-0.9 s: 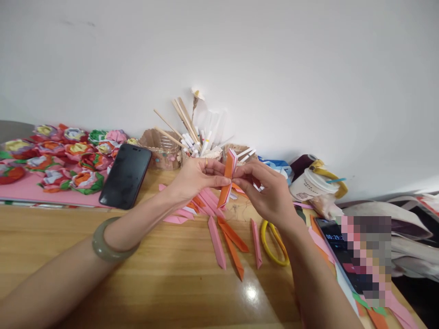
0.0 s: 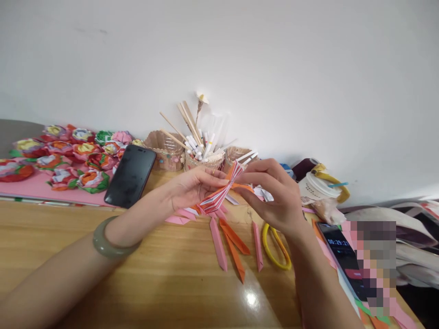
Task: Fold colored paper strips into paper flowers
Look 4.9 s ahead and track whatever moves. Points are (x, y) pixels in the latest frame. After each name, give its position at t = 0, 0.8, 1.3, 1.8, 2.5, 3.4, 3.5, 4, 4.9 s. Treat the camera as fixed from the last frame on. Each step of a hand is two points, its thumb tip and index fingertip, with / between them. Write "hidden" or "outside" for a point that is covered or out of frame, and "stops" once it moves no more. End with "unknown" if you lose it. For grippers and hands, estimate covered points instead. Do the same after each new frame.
orange and pink folded paper bundle: (226, 187) (225, 191) (231, 181) (236, 177) (230, 176) (228, 173) (231, 172) (229, 174) (221, 157)
left hand: (230, 184)/(235, 177) (231, 191)/(233, 181) (236, 189)/(239, 178) (223, 160)/(227, 165) (237, 183)/(233, 171) (231, 174)/(228, 181) (230, 175)/(230, 180) (232, 174)/(231, 178) (227, 158)/(224, 162)
right hand: (242, 185)/(235, 184) (239, 190)/(230, 191) (243, 181)/(235, 185) (242, 174)/(242, 181) (241, 177)/(237, 183) (235, 177)/(235, 184) (235, 176)/(237, 185) (253, 166)/(255, 147) (274, 155)/(267, 170)

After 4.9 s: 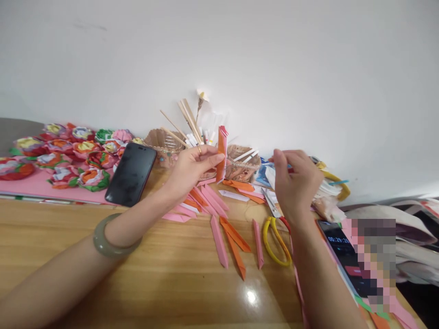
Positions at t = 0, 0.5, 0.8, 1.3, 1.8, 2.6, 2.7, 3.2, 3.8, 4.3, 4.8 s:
orange and pink folded paper bundle: (222, 154) (220, 152) (221, 159) (230, 169) (236, 164) (229, 170) (229, 170) (232, 170) (240, 182) (265, 175) (281, 163)
scissors with red and yellow handles: (279, 227) (279, 227) (279, 227) (279, 227) (279, 227) (279, 227) (279, 227) (279, 227) (279, 227) (298, 231) (371, 286)
left hand: (228, 155)/(225, 159) (225, 155)/(222, 159) (229, 156)/(222, 166) (235, 164)/(234, 172) (239, 177)/(240, 172) (233, 176)/(232, 167) (233, 176)/(232, 172) (238, 177)/(234, 164) (248, 188)/(245, 179) (277, 185)/(269, 174) (284, 169)/(282, 161)
right hand: (275, 152)/(268, 167) (250, 179)/(252, 188) (285, 171)/(280, 162) (244, 172)/(236, 168) (246, 173)/(242, 180) (239, 176)/(234, 180) (238, 175)/(235, 181) (241, 176)/(239, 182) (285, 188)/(287, 189) (286, 232)/(289, 233) (321, 257)/(309, 266)

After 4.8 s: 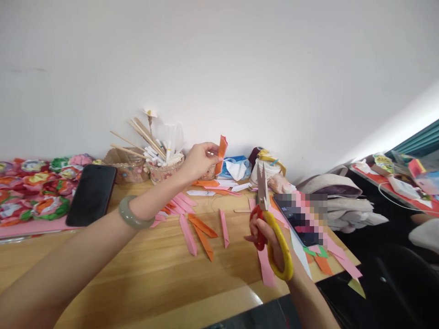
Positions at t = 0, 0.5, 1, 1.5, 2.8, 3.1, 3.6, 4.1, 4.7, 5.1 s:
orange and pink folded paper bundle: (221, 155) (229, 166) (230, 170) (229, 167) (143, 176) (148, 183) (150, 184) (153, 190) (159, 196) (159, 192)
scissors with red and yellow handles: (268, 222) (248, 213) (248, 209) (249, 203) (223, 196) stops
left hand: (223, 159)/(223, 153) (229, 172)/(230, 166) (234, 175)/(231, 168) (234, 172)/(229, 165) (141, 175)/(154, 167) (147, 183)/(159, 168) (151, 186)/(160, 172) (155, 194)/(162, 182) (156, 224)/(161, 165) (156, 209)/(160, 165)
right hand: (254, 217)/(253, 229) (242, 206)/(232, 224) (245, 198)/(233, 220) (243, 196)/(241, 218) (233, 172)/(244, 158) (150, 208)/(147, 155) (160, 201)/(153, 167) (157, 192)/(155, 192) (164, 195)/(165, 199) (168, 188)/(167, 192)

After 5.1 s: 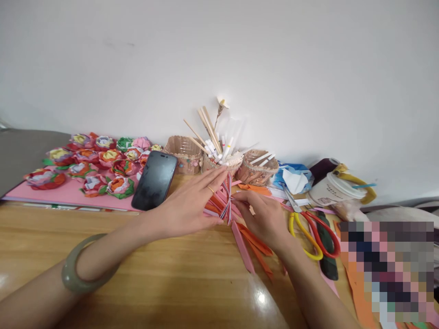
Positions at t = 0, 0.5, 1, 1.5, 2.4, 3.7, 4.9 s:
orange and pink folded paper bundle: (227, 200) (228, 198) (226, 200) (226, 203) (224, 203) (223, 198) (214, 230)
left hand: (223, 220)/(233, 170) (218, 215)/(230, 176) (219, 203)/(225, 191) (220, 203)/(225, 204) (214, 207)/(221, 201) (211, 194)/(214, 195) (194, 228)/(212, 221)
right hand: (237, 198)/(234, 201) (235, 199)/(233, 200) (232, 203)/(229, 204) (230, 204)/(229, 208) (229, 207)/(223, 203) (238, 200)/(243, 213) (229, 236)/(218, 220)

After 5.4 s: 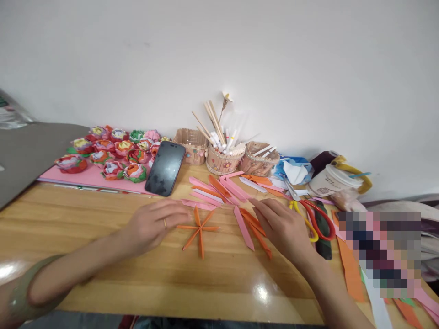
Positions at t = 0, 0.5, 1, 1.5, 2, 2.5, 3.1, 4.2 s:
orange and pink folded paper bundle: (200, 228) (201, 227) (225, 195) (231, 195) (230, 199) (229, 202) (229, 203) (226, 211)
left hand: (174, 220)/(193, 220) (207, 214)/(211, 215) (226, 201)/(231, 196) (228, 201)/(233, 191) (227, 202)/(229, 200) (226, 205)/(226, 205) (227, 205)/(226, 205) (230, 207)/(227, 207)
right hand: (260, 210)/(249, 202) (218, 223)/(213, 224) (230, 198)/(224, 191) (237, 204)/(231, 196) (237, 205)/(232, 201) (239, 207)/(232, 210) (238, 207)/(233, 209) (230, 202)/(231, 204)

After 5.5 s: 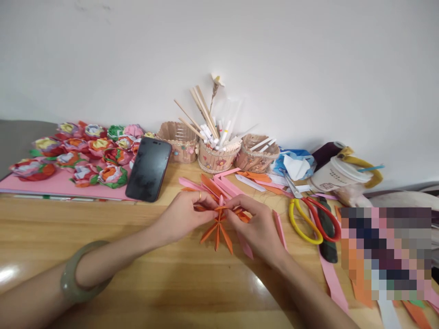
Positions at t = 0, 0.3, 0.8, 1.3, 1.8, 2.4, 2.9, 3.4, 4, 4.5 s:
orange and pink folded paper bundle: (219, 220) (217, 221) (218, 217) (222, 203) (219, 202) (218, 204) (219, 216) (222, 214) (222, 219) (215, 225)
left hand: (216, 213)/(219, 213) (216, 212)/(219, 214) (214, 194)/(218, 197) (213, 200)/(218, 204) (209, 198)/(214, 202) (209, 198)/(213, 201) (209, 212)/(209, 212) (218, 208)/(219, 204) (219, 213)/(222, 214) (221, 215)/(215, 216)
right hand: (230, 211)/(223, 213) (225, 212)/(221, 216) (229, 212)/(222, 214) (224, 210)/(223, 194) (229, 207)/(224, 204) (243, 207)/(236, 211) (222, 212)/(217, 207) (224, 213)/(224, 206) (221, 217)/(231, 224) (219, 218)/(227, 220)

